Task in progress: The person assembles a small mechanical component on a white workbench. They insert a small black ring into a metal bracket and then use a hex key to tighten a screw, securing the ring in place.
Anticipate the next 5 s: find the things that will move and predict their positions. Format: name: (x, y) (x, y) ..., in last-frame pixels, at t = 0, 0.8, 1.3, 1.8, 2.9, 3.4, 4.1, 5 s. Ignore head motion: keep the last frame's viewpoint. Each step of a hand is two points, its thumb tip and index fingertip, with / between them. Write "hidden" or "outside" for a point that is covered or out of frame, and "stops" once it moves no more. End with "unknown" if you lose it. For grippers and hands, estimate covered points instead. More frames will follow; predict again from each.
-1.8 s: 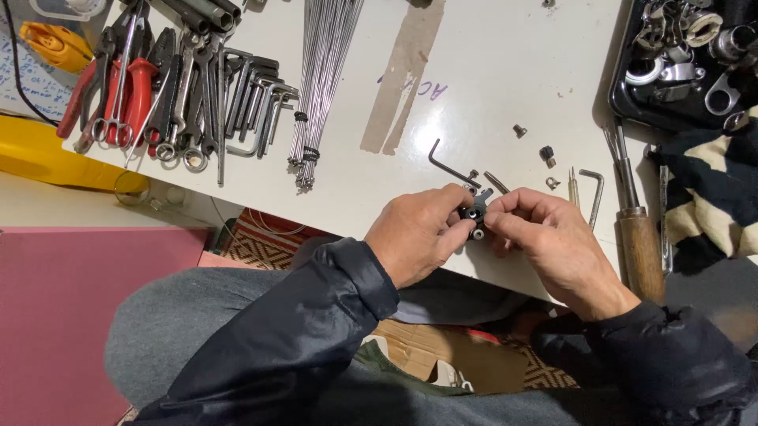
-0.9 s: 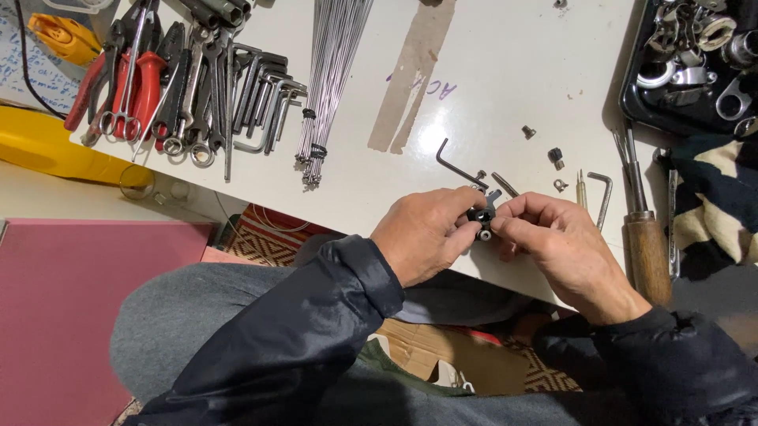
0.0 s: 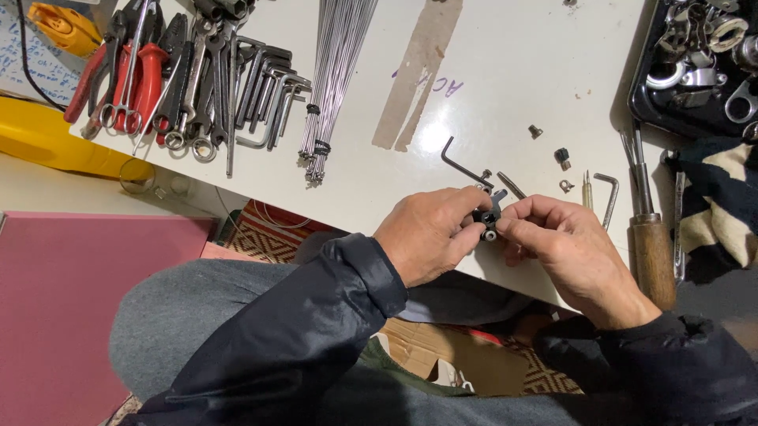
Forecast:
small black ring: (489, 218) (493, 220) (510, 204) (512, 205) (514, 205) (515, 205) (517, 206) (521, 207)
left hand: (479, 228)/(485, 211) (471, 220)/(486, 214) (493, 206)/(474, 219) (491, 205)/(475, 220) (479, 206)/(472, 219) (478, 204)/(474, 217) (476, 201)/(468, 217) (476, 197)/(468, 215)
right hand: (501, 226)/(500, 232) (502, 222)/(499, 233) (516, 209)/(520, 215) (515, 208)/(522, 218) (518, 209)/(526, 221) (521, 209)/(527, 221) (523, 210)/(527, 223) (527, 213)/(528, 225)

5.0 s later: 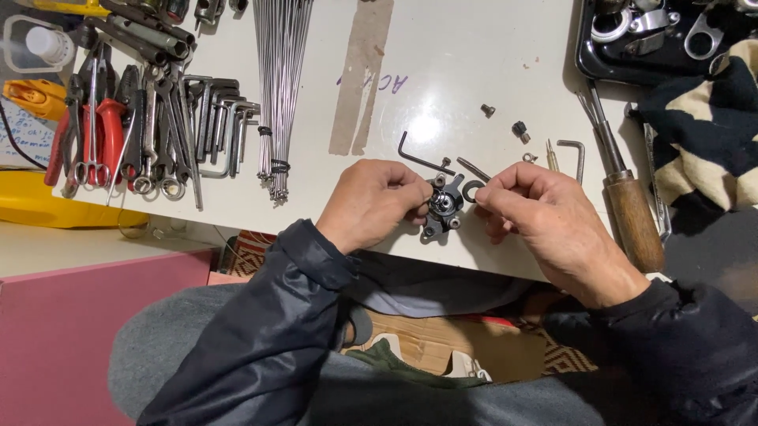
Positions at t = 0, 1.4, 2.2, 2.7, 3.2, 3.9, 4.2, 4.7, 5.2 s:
left hand: (430, 187)/(424, 207) (429, 202)/(427, 216) (432, 202)/(433, 219) (435, 203)/(438, 220) (437, 203)/(434, 212) (426, 202)/(429, 200) (432, 206)/(428, 201) (433, 210)/(429, 201) (438, 230)/(429, 199)
right hand: (480, 195)/(482, 207) (481, 195)/(485, 206) (481, 195)/(487, 206) (467, 205)/(468, 187) (453, 203)/(448, 193) (454, 199)/(445, 198) (454, 201)/(448, 201) (456, 204)/(447, 203) (456, 204)/(454, 204)

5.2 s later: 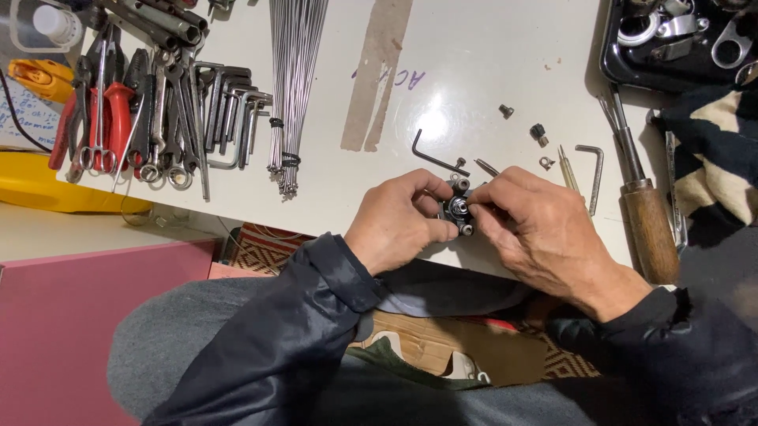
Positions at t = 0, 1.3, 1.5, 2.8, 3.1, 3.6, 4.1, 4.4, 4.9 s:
orange-handled screwdriver: (491, 170) (491, 170) (491, 170) (491, 170) (491, 170) (491, 170) (491, 170) (491, 170) (526, 181)
left hand: (452, 231)/(444, 198) (445, 224)/(451, 202) (445, 225)/(451, 201) (458, 203)/(454, 201) stops
right hand: (474, 205)/(472, 205) (479, 208)/(481, 212) (477, 209)/(479, 213) (478, 213)/(474, 203) (475, 216)/(473, 208) (518, 224)/(518, 200) (518, 226)/(525, 204) (517, 222)/(528, 205) (521, 215)/(539, 200)

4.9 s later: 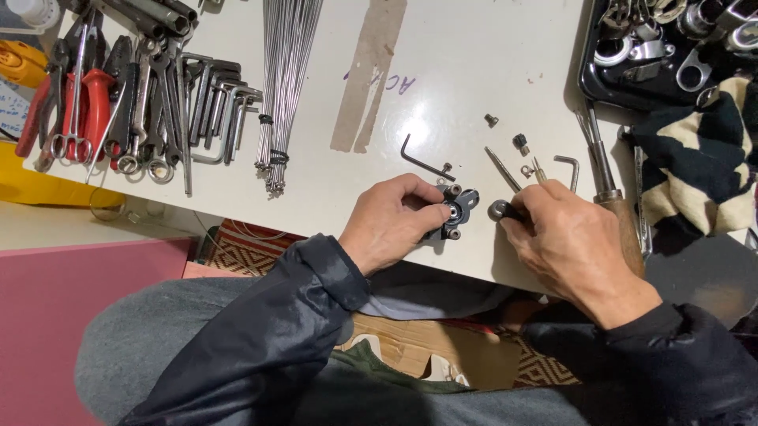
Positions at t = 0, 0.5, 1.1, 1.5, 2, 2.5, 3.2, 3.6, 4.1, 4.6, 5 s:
small black ring: (469, 198) (471, 198) (486, 196) (483, 209) (479, 209) (473, 206) (470, 212) (469, 220) stops
left hand: (446, 209)/(442, 205) (446, 210)/(440, 208) (440, 186)/(436, 188) (468, 206)/(478, 190) (469, 206)/(472, 200) (465, 203)/(468, 187) (463, 217)/(467, 186) (459, 225)/(466, 188) (457, 226)/(462, 188) (451, 218)/(456, 192) (455, 220)/(457, 199)
right hand: (504, 220)/(521, 206) (474, 210)/(475, 184) (488, 209)/(484, 182) (504, 217)/(479, 201) (496, 211)/(481, 203) (486, 222)/(473, 188) (474, 235)/(472, 198) (469, 239)/(472, 207) (468, 239)/(472, 208) (475, 225)/(463, 203) (473, 223)/(467, 210)

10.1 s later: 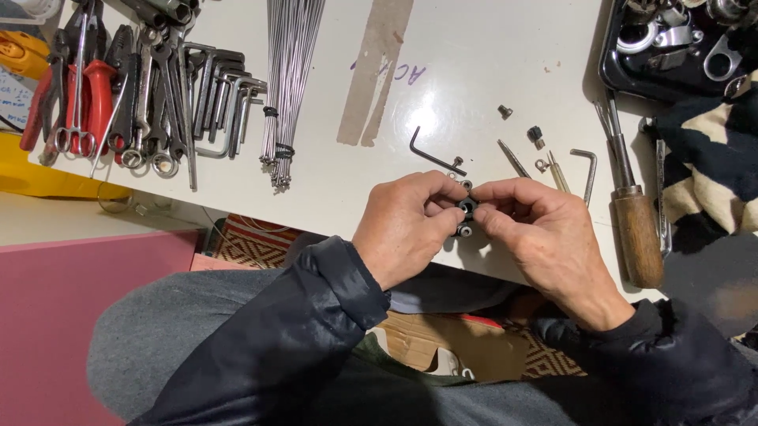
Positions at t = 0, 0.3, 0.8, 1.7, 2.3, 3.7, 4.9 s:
black lever arm with round eye: hidden hidden hidden (513, 206) (518, 207) (493, 215) (475, 218)
left hand: (455, 212)/(465, 199) (455, 210)/(463, 197) (453, 207)/(459, 205) (456, 203)/(454, 193) (448, 220)/(466, 184) (458, 211)/(467, 172) (462, 232)/(464, 186)
right hand: (480, 212)/(471, 194) (478, 211)/(471, 195) (478, 213)/(470, 198) (517, 231)/(520, 212) (528, 224)/(539, 206) (508, 228)/(500, 229) (486, 232)/(486, 215)

